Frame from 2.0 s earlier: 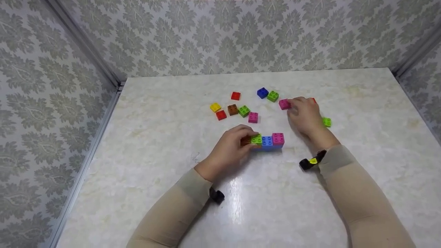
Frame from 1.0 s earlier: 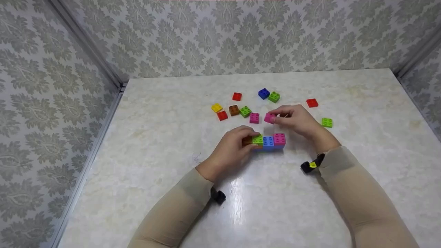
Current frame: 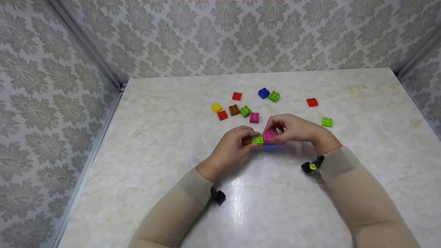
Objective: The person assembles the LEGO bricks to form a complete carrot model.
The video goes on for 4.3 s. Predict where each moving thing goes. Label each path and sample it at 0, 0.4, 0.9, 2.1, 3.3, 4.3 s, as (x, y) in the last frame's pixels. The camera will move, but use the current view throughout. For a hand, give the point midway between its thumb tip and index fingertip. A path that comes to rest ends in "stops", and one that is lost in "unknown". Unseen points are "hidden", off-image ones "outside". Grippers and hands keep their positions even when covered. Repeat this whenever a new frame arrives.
pink LEGO brick: (254, 118) (254, 118) (254, 118) (254, 117) (250, 124) (245, 122)
left hand: (254, 140) (254, 140) (253, 139) (249, 121) (248, 126) (242, 119)
right hand: (264, 136) (262, 139) (261, 138) (272, 140) stops

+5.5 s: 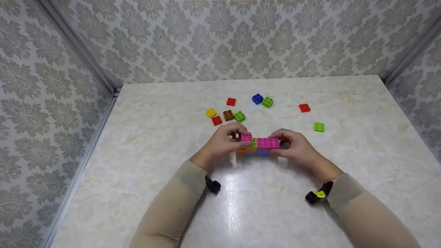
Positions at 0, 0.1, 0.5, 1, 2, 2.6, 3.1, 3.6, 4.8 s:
lime green LEGO brick: (267, 102) (267, 102) (267, 102) (267, 102) (268, 104) (275, 106) (273, 119) (271, 134) (269, 139)
right hand: (265, 144) (265, 144) (265, 144) (265, 139) (264, 103) (269, 105) (268, 118) (265, 133) (263, 138)

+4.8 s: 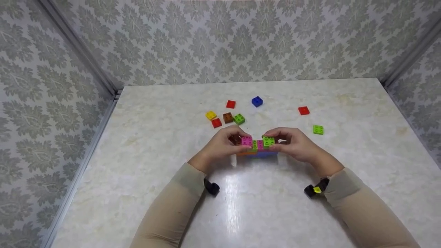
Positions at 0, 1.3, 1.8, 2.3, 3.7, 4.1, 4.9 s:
brown LEGO brick: (228, 118) (228, 120) (230, 120) (250, 124) (258, 140) stops
left hand: (246, 142) (225, 120) (228, 119) (245, 124) (255, 140) stops

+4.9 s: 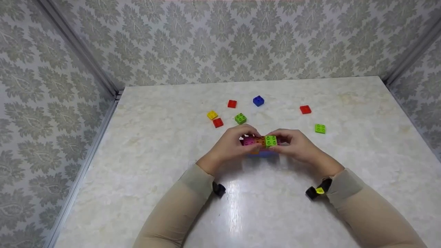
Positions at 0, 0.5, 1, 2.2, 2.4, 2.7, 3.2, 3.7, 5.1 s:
lime green LEGO brick: (240, 118) (240, 118) (240, 118) (240, 118) (241, 118) (242, 118) (241, 114) (249, 121) (255, 138)
left hand: (257, 140) (256, 141) (256, 141) (237, 115) (236, 116) (237, 117) (237, 114) (244, 121) (250, 139)

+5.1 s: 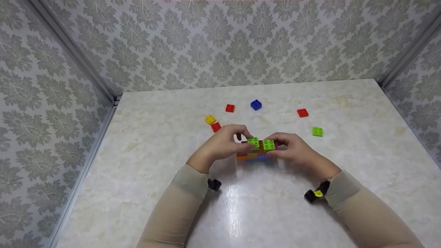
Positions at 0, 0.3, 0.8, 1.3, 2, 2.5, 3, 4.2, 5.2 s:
dark blue LEGO brick: (256, 105) (256, 105) (256, 105) (256, 105) (256, 105) (259, 109) (266, 113) (264, 139) (264, 141)
right hand: (260, 147) (261, 147) (264, 134) (261, 109) (252, 101) (254, 108) (262, 112) (259, 138) (257, 140)

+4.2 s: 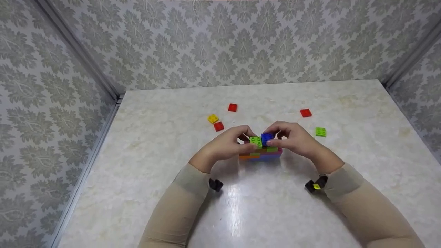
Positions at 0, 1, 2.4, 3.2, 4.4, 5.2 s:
flat red LEGO piece: (218, 126) (218, 126) (221, 127) (223, 124) (247, 138) (250, 140)
left hand: (252, 143) (252, 143) (217, 120) (221, 124) (248, 136) (251, 138)

